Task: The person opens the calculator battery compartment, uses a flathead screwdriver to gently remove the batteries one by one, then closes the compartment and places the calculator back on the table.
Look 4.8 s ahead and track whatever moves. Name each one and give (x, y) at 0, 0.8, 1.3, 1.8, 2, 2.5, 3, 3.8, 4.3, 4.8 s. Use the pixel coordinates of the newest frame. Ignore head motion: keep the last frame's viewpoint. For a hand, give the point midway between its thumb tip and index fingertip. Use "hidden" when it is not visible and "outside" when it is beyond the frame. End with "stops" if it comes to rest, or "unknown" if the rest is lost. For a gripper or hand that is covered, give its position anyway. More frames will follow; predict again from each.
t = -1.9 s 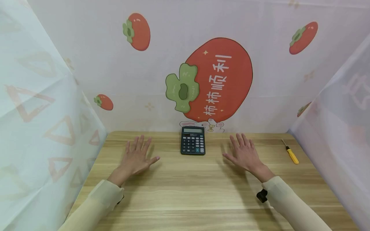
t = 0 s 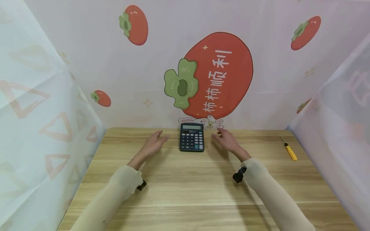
left hand: (161, 133) (173, 130) (177, 131) (180, 130) (181, 130) (182, 133) (183, 133) (183, 138) (181, 140) (182, 141)
right hand: (212, 132) (204, 130) (200, 130) (197, 130) (196, 131) (196, 132) (197, 132) (198, 134) (197, 137) (197, 138)

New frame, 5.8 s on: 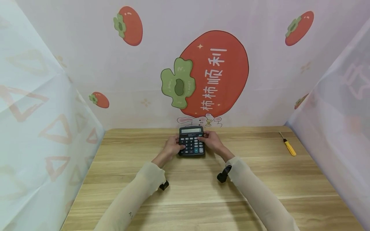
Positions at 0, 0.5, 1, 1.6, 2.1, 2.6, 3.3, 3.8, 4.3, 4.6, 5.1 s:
left hand: (181, 142) (182, 142) (183, 142) (187, 137) (187, 131) (190, 132) (188, 129) (186, 127) stops
right hand: (196, 136) (196, 135) (196, 132) (195, 128) (193, 125) (190, 125) (189, 126) (186, 129) (185, 128) (187, 130) (187, 131)

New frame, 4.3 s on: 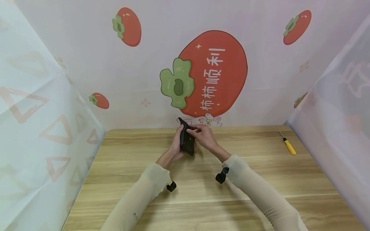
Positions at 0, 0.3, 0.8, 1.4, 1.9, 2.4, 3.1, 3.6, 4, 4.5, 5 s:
black desktop calculator: (187, 139) (187, 138) (188, 139) (189, 139) (191, 140) (192, 140) (192, 141) (194, 141) (195, 142) (193, 143) (193, 146)
left hand: (185, 126) (185, 127) (185, 127) (184, 127) (183, 128) (182, 129) (183, 129) (184, 130) (187, 134) (186, 137) (185, 141)
right hand: (185, 128) (186, 129) (187, 131) (188, 132) (191, 133) (192, 131) (194, 136) (196, 137) (197, 138) (197, 138) (196, 142)

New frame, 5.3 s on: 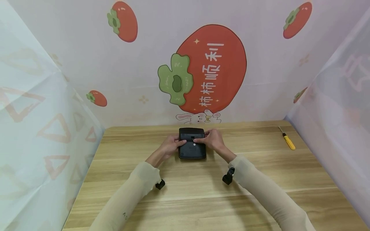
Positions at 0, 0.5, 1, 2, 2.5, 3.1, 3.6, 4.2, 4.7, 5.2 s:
left hand: (184, 140) (183, 142) (183, 145) (182, 146) (181, 147) (180, 149) (181, 148) (181, 143) (183, 146) (185, 147)

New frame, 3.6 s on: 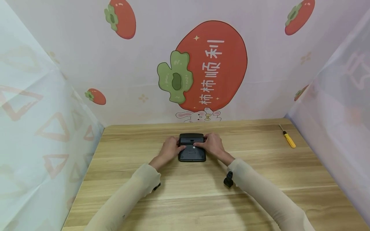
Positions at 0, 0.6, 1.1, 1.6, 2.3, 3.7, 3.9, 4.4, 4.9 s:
right hand: (197, 145) (196, 145) (196, 143) (195, 140) (193, 139) (190, 140) stops

